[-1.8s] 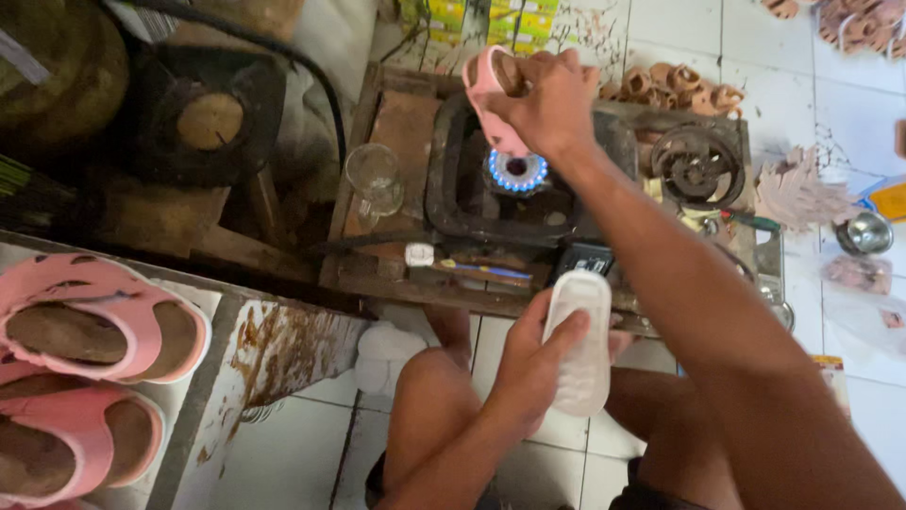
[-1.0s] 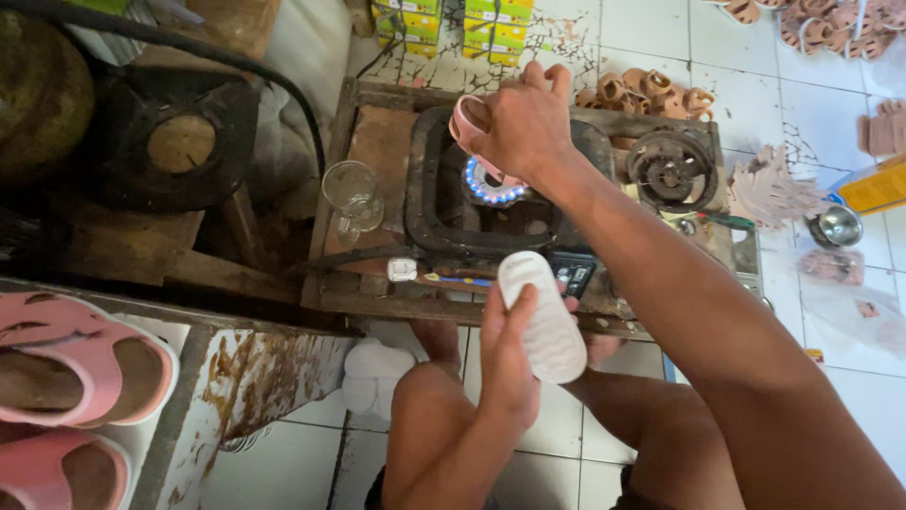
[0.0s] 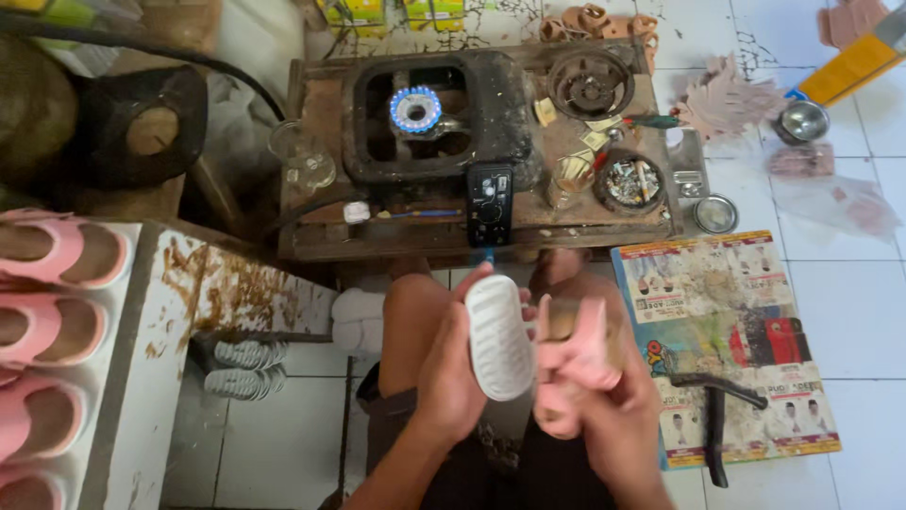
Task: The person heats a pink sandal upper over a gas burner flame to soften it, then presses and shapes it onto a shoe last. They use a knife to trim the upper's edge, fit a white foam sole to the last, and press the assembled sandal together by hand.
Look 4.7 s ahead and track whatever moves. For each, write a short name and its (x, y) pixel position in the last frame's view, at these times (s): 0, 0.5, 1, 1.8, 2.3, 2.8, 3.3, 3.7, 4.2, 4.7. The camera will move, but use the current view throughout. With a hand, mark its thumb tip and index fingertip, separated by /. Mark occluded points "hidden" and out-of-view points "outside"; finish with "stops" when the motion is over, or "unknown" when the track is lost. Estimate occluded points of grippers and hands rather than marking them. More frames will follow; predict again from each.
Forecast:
pink sandal upper on a shoe last: (573, 361) (532, 363) (524, 378) (521, 443) (516, 443) (513, 449) (509, 453) (518, 448) (525, 465) outside
white foam sole: (500, 337) (492, 358) (487, 368) (488, 390) (484, 393) (480, 397) (477, 402) (482, 403) (489, 422) (549, 442)
left hand: (451, 300)/(491, 263) (471, 342)/(495, 299) (470, 353)/(494, 312) (454, 417)/(487, 367) (450, 417)/(486, 369) (446, 426)/(483, 377) (441, 428)/(481, 381) (450, 434)/(484, 386) (467, 459)/(490, 407) outside/(540, 436)
right hand: (551, 376)/(587, 303) (514, 407)/(560, 338) (505, 414)/(550, 346) (480, 461)/(548, 408) (477, 459)/(548, 410) (475, 471)/(543, 419) (467, 476)/(538, 421) (480, 474)/(546, 407) (484, 495)/(539, 419) outside

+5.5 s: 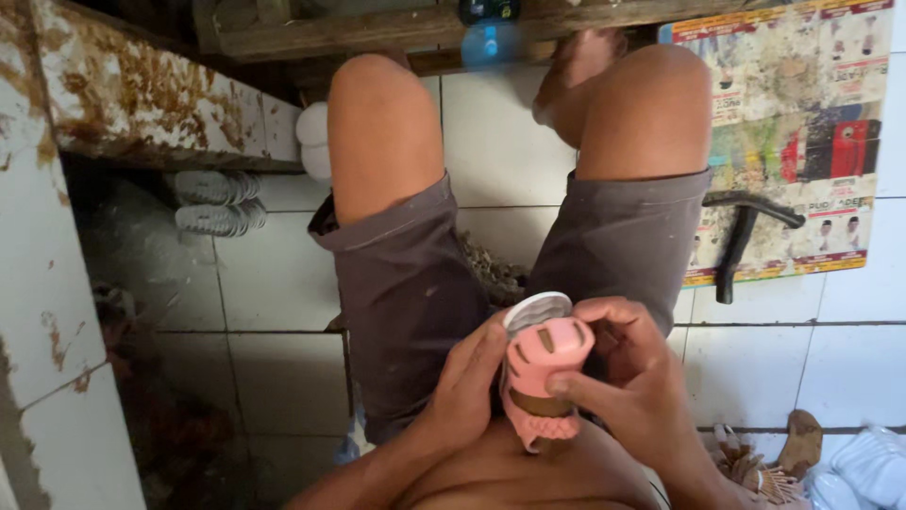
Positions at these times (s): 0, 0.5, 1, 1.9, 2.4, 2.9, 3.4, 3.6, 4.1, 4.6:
pink sandal upper on a shoe last: (545, 380) (537, 380) (538, 385) (504, 153) (550, 89) (543, 150) (521, 282) (527, 286) (528, 270) (585, 333)
white foam sole: (537, 310) (530, 315) (530, 328) (548, 184) (547, 123) (567, 223) (566, 266) (571, 275) (568, 238) (596, 271)
left hand: (496, 328)/(539, 314) (490, 335)/(523, 325) (500, 351)/(525, 339) (545, 220)/(531, 93) (575, 142)/(555, 51) (600, 236)/(600, 196) (495, 258)/(523, 189) (511, 276)/(531, 197) (541, 274)/(528, 191) (639, 374)/(578, 272)
right hand: (553, 380)/(575, 313) (544, 381)/(568, 321) (541, 382)/(585, 306) (521, 281)/(583, 197) (594, 144)/(607, 88) (640, 208)/(550, 233) (594, 282)/(600, 206) (585, 275)/(586, 208) (602, 278)/(592, 219) (702, 223)/(760, 170)

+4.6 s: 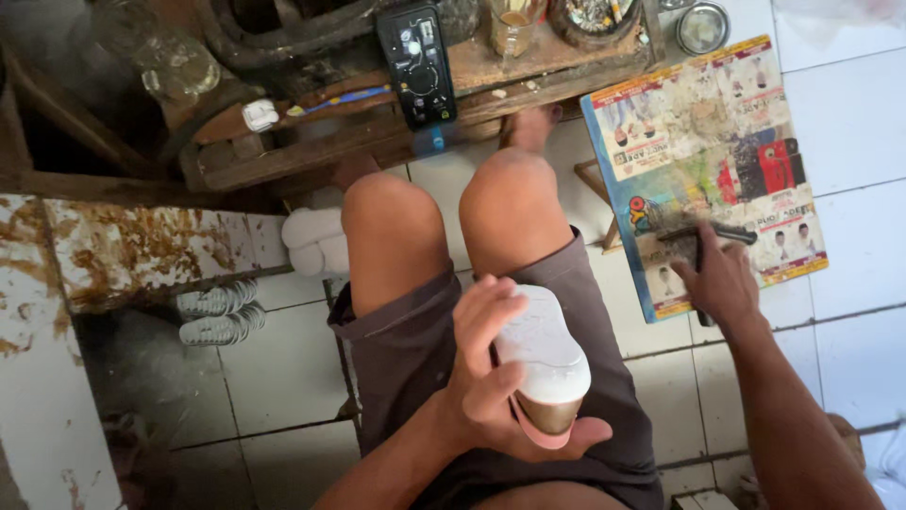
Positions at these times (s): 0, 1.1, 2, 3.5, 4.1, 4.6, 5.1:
pink sandal upper on a shoe last: (544, 404) (482, 306) (482, 294) (500, 321) (524, 325) (493, 318) (491, 314)
white foam sole: (542, 344) (515, 297) (512, 280) (518, 282) (530, 300) stops
black T-shaped cobbler's hammer: (705, 244) (613, 262) (643, 336) (631, 229) (601, 210) (621, 222) (647, 293)
left hand: (608, 429)/(515, 357) (474, 287)/(486, 246) (450, 265)/(468, 225) (522, 333)/(506, 296) (545, 345)/(525, 298) (506, 300)/(506, 287) (483, 273)/(497, 263)
right hand: (662, 257)/(699, 202) (553, 277)/(531, 264) (590, 350)/(562, 331) (605, 247)/(560, 253) (572, 273)/(541, 278) (569, 261)/(541, 256) (585, 310)/(558, 293)

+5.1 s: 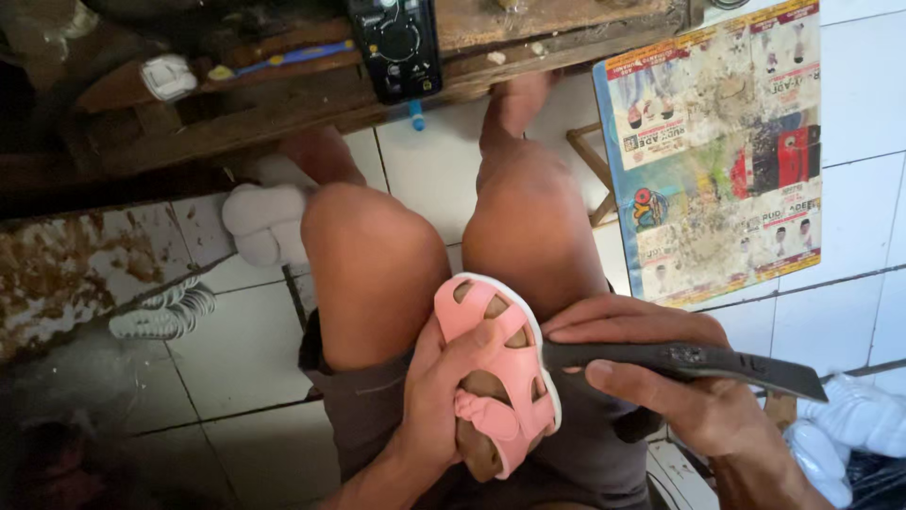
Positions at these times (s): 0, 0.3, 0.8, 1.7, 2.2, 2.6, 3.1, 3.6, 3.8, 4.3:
pink sandal upper on a shoe last: (493, 375) (493, 371) (492, 369) (477, 358) (482, 357) (484, 360) (489, 361) (499, 358) (506, 359) (511, 363)
white foam sole: (541, 351) (540, 349) (535, 347) (526, 329) (529, 328) (530, 322) (518, 306) (512, 312) (516, 318) (524, 322)
black T-shaped cobbler's hammer: (679, 363) (677, 379) (678, 393) (668, 401) (659, 367) (665, 348) (668, 325) (692, 312) (676, 281) (678, 264)
left hand: (484, 330)/(497, 302) (482, 321)/(501, 305) (469, 321)/(495, 304) (495, 329)/(492, 305) (490, 327)/(499, 302) (501, 334)/(493, 302) (516, 356)/(497, 316) (536, 374)/(510, 337) (543, 384)/(518, 344) (544, 390)/(522, 350)
right hand: (604, 376)/(570, 346) (606, 394)/(570, 363) (627, 409)/(581, 383) (582, 399)/(558, 365) (596, 367)/(565, 331) (599, 350)/(564, 320) (604, 351)/(565, 320) (615, 351)/(573, 321) (615, 333)/(567, 315) (607, 333)/(556, 314)

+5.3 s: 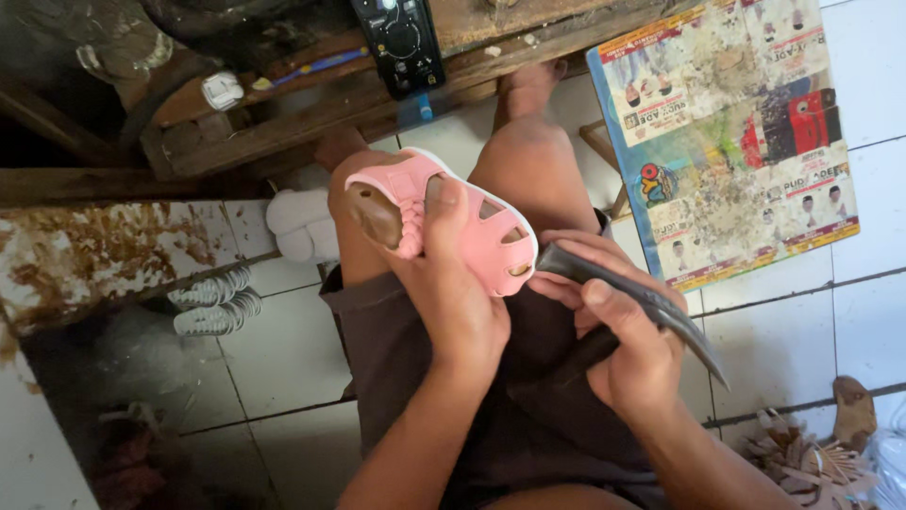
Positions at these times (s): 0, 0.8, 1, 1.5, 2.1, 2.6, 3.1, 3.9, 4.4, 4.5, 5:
pink sandal upper on a shoe last: (442, 224) (428, 215) (428, 227) (432, 243) (455, 240) (467, 276) (454, 269) (455, 273) (466, 290) (468, 291) (468, 283)
white foam sole: (471, 190) (464, 182) (460, 196) (470, 212) (498, 203) (507, 257) (492, 248) (496, 252) (507, 269) (508, 270) (498, 240)
black T-shaped cobbler's hammer: (634, 303) (607, 312) (627, 291) (635, 273) (634, 249) (670, 279) (635, 287) (609, 235) (622, 231) (625, 234) (639, 212)
left hand: (445, 195)/(404, 171) (452, 197)/(424, 175) (462, 225)/(402, 184) (494, 260)/(477, 231) (520, 282)/(411, 195) (440, 279)/(429, 196) (449, 273)/(444, 201) (456, 272)/(464, 207) (460, 292)/(466, 223) (467, 294)/(472, 225) (492, 307)/(489, 225)
right hand: (601, 289)/(561, 251) (566, 304)/(546, 269) (586, 292)/(551, 266) (591, 299)/(555, 278) (585, 290)/(552, 264) (622, 308)/(578, 291) (570, 328)/(544, 298) (558, 286)/(527, 261) (584, 275)/(538, 263) (589, 275)/(545, 260) (572, 272)/(543, 263)

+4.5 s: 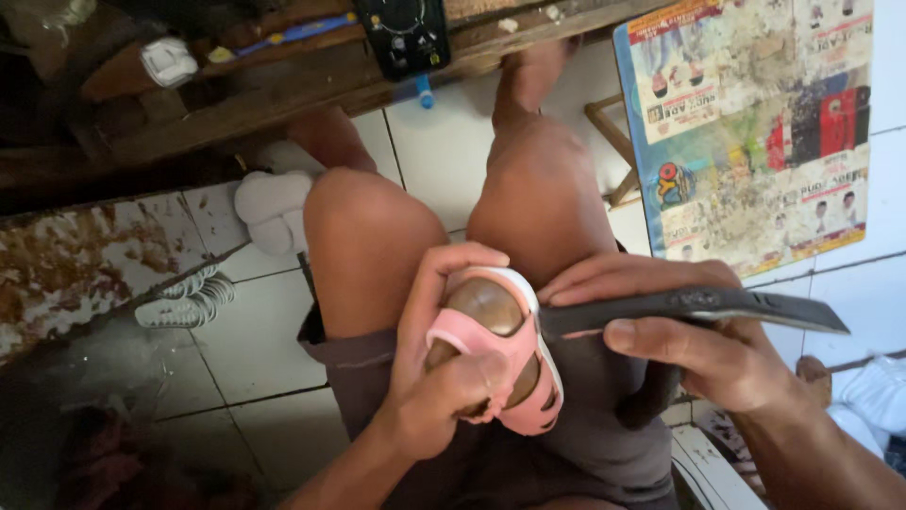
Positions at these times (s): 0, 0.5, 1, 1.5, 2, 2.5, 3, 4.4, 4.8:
pink sandal upper on a shoe last: (493, 351) (492, 341) (578, 381) (614, 380) (601, 466) outside (702, 270) (520, 399) (512, 369)
white foam sole: (539, 329) (527, 289) (555, 311) (601, 318) (600, 403) (661, 465) (699, 319) (596, 359) (581, 334)
black T-shaped cobbler's hammer: (688, 307) (710, 285) (719, 204) (779, 297) stops
left hand: (496, 363)/(493, 263) (522, 374)/(515, 267) (633, 496)/(564, 269) (697, 491)/(627, 268) outside/(643, 427) outside/(621, 378) (707, 334)/(696, 256) (532, 492)/(482, 280) (521, 445)/(482, 274)
right hand: (632, 337)/(574, 303) (613, 332)/(574, 309) (686, 188)/(706, 153) (599, 442)/(667, 365) outside/(603, 333) outside/(685, 423) (770, 318)/(844, 152) (629, 428)/(557, 318) (609, 411)/(550, 308)

